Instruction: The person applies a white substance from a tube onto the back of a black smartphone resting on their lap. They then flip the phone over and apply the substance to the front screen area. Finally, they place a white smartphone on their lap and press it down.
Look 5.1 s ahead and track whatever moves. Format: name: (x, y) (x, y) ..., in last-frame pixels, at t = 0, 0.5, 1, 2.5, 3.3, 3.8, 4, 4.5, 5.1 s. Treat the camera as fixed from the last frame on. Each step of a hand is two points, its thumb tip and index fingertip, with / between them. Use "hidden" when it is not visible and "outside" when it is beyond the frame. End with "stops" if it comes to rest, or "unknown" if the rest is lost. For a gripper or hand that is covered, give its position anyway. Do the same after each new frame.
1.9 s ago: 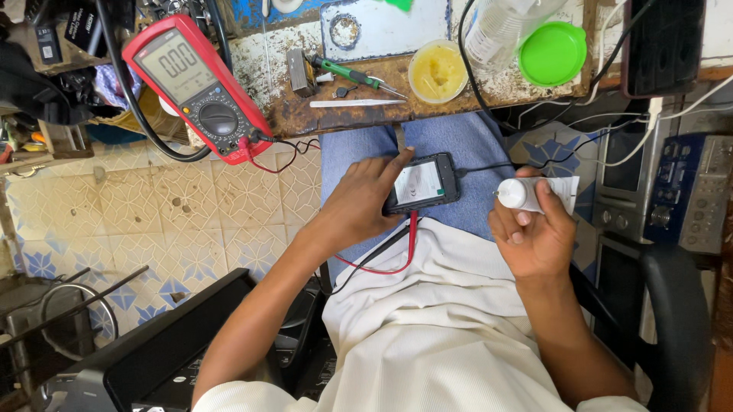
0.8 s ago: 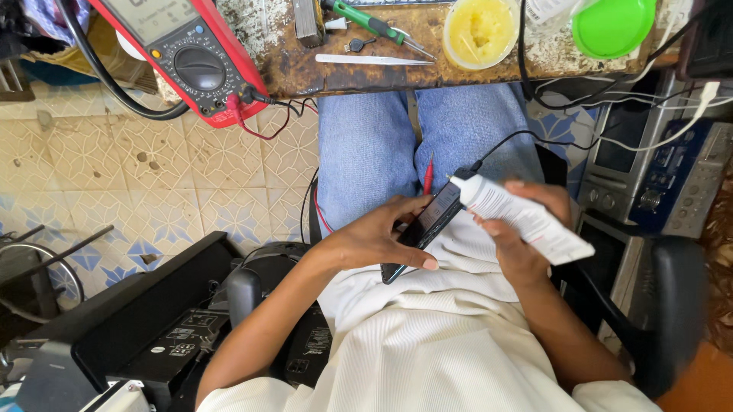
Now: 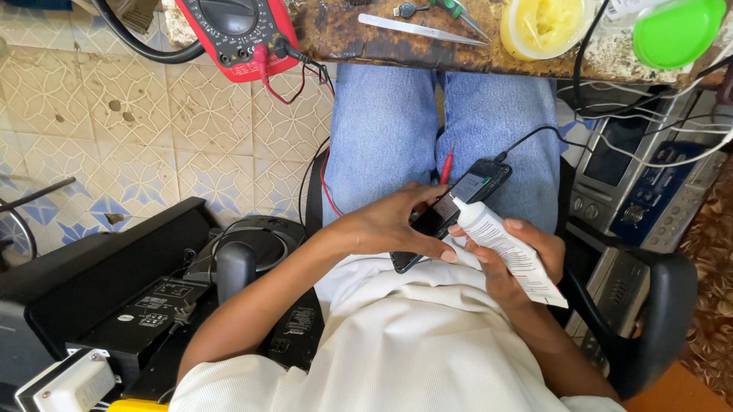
white glue tube: (510, 250) (539, 255) (539, 261) (533, 260) (535, 261) (543, 257) (524, 252) (511, 249) (529, 246)
right hand: (466, 247)/(500, 218) (519, 247)/(534, 229) (517, 245)/(521, 238) (515, 245)/(519, 241) (515, 244)/(520, 241) (522, 251)/(528, 233) (500, 250)/(518, 228) (486, 246)/(509, 225) (490, 240)/(511, 213)

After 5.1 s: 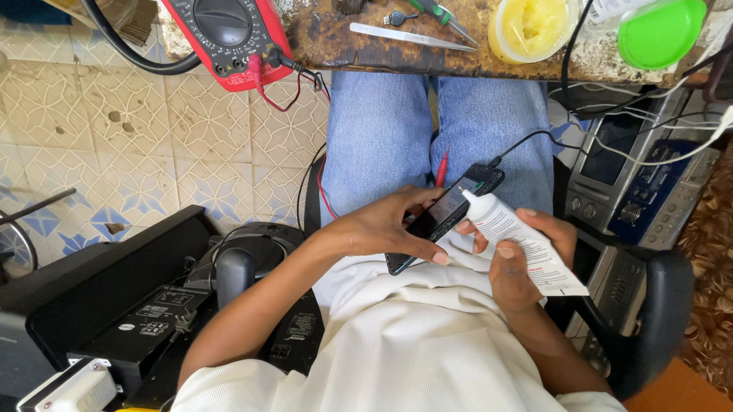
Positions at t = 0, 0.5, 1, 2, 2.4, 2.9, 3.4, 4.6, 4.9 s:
white glue tube: (523, 244) (515, 243) (510, 241) (512, 256) (534, 282) (522, 279) (522, 275) (521, 274) (515, 275)
left hand: (451, 264)/(446, 190) (447, 269)/(454, 193) (443, 245)/(455, 197) (436, 243)/(458, 197) (435, 241)/(458, 198) (438, 241)/(461, 196) stops
right hand: (485, 239)/(505, 212) (487, 241)/(509, 216) (481, 238)/(500, 214) (493, 252)/(507, 229) (515, 273)/(513, 258) (504, 266)/(500, 253) (503, 265)/(498, 251) (503, 264)/(499, 249) (497, 265)/(492, 252)

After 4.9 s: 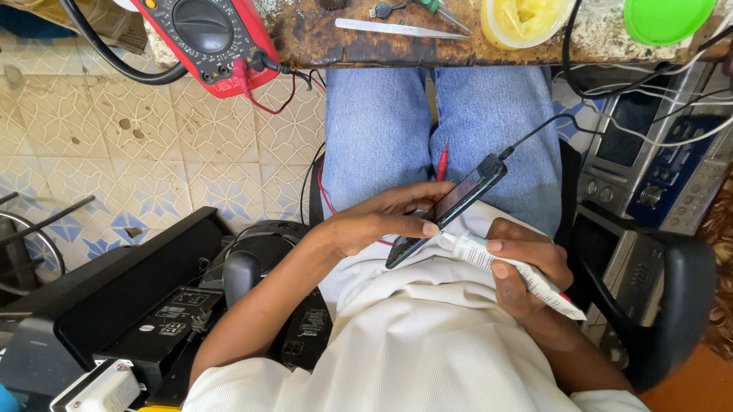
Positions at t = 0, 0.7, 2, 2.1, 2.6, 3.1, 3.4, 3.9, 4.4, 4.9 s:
black smartphone: (448, 211) (448, 210) (442, 211) (438, 211) (432, 214) stops
white glue tube: (515, 271) (511, 272) (595, 225) (595, 231) (509, 230) (494, 225) (494, 223) (492, 225) (491, 225) (510, 234)
left hand: (436, 235)/(460, 188) (435, 234)/(459, 189) (426, 230)/(458, 192) (422, 230)/(455, 191) (416, 231)/(449, 195) (420, 221)/(448, 196) (421, 218)/(448, 196) (424, 222)/(451, 199) (426, 221)/(451, 200) (419, 220)/(446, 199)
right hand: (496, 261)/(492, 247) (491, 263)/(485, 250) (584, 227)/(595, 191) (583, 231)/(597, 194) (483, 232)/(519, 204) (468, 231)/(496, 190) (472, 229)/(497, 190) (466, 233)/(494, 191) (468, 232)/(498, 190) (484, 240)/(516, 199)

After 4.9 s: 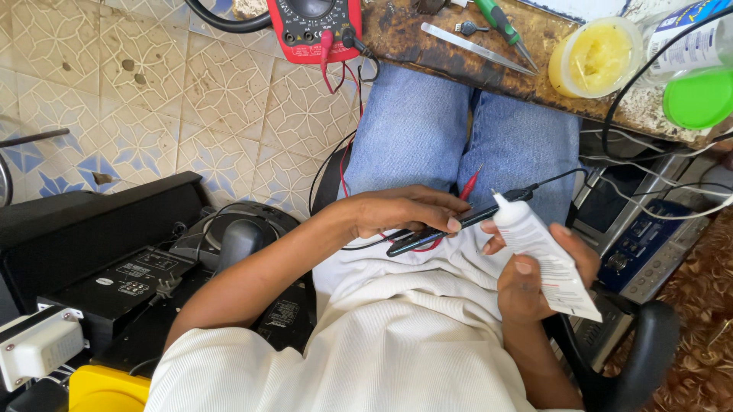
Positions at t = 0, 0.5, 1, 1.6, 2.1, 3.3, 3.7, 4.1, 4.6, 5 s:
black smartphone: (462, 222) (459, 204) (476, 216) (473, 220) (472, 221) (473, 236) (473, 236) (473, 235) (475, 238) (477, 241)
white glue tube: (544, 257) (589, 284) (587, 238) (571, 221) (572, 221) (568, 219) (568, 218) (568, 218) (566, 217) (573, 214)
left hand: (456, 227)/(475, 216) (448, 209)/(477, 203) (455, 221)/(494, 221) (454, 227)/(497, 217) (455, 228)/(496, 214) (458, 242)/(501, 233) (458, 243)/(500, 232) (458, 241)/(501, 230) (459, 245)/(502, 237) (461, 246)/(503, 245)
right hand: (519, 257)/(554, 226) (580, 282)/(605, 255) (593, 238)/(583, 223) (574, 220)/(562, 209) (574, 221)/(563, 210) (572, 218)/(560, 205) stops

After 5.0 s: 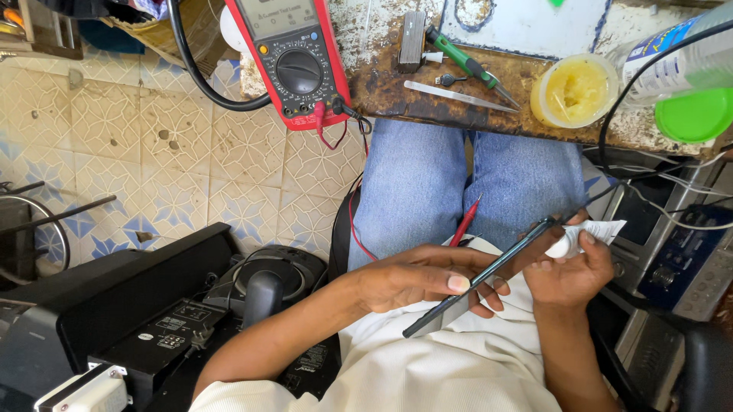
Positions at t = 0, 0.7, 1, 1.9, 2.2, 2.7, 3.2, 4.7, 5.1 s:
black smartphone: (480, 278) (485, 289) (487, 292) (486, 292) (487, 292) (486, 292) (482, 285) (481, 274) (473, 236)
white glue tube: (584, 237) (582, 233) (582, 234) (583, 234) (584, 235) (585, 235) (585, 238) (587, 242) (618, 265)
left hand: (462, 286)/(509, 279) (462, 298)/(512, 284) (463, 301)/(515, 282) (462, 300)/(515, 281) (462, 300)/(516, 281) (463, 301)/(515, 278) (461, 293)/(510, 274) (451, 314)/(495, 250) (459, 289)/(480, 197)
right hand: (586, 238)/(573, 227) (584, 234)/(570, 225) (585, 236)/(570, 224) (586, 236)/(573, 226) (587, 236)/(574, 226) (588, 237)/(575, 226) (588, 238)/(574, 227) (592, 241)/(577, 229) (631, 260)/(621, 247)

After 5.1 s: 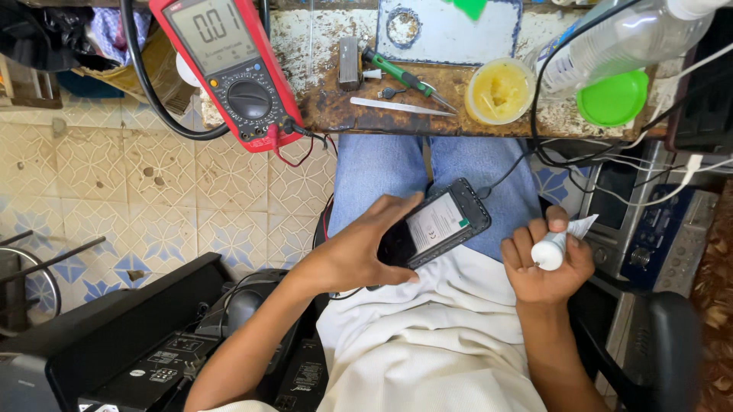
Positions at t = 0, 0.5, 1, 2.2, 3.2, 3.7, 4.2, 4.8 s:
black smartphone: (426, 231) (414, 200) stops
white glue tube: (561, 244) (561, 240) (535, 221) (315, 195) (325, 208) (327, 208) (329, 208) (349, 204)
small white tube cap: (372, 74) (372, 74) (372, 74) hidden (353, 184) (360, 185) (360, 184) (358, 197)
left hand: (415, 281)/(426, 195) (405, 235)/(432, 168) (437, 237)/(450, 181) (350, 186)/(338, 201) (351, 203)/(337, 212) (351, 204)/(337, 213) (354, 206)/(339, 215) (374, 208)/(351, 219)
right hand: (571, 238)/(561, 226) (571, 237)/(558, 226) (519, 234)/(521, 191) (371, 73)/(370, 66) (347, 182)/(345, 174) (355, 184)/(354, 175) (354, 183)/(353, 177) (352, 198)/(372, 203)

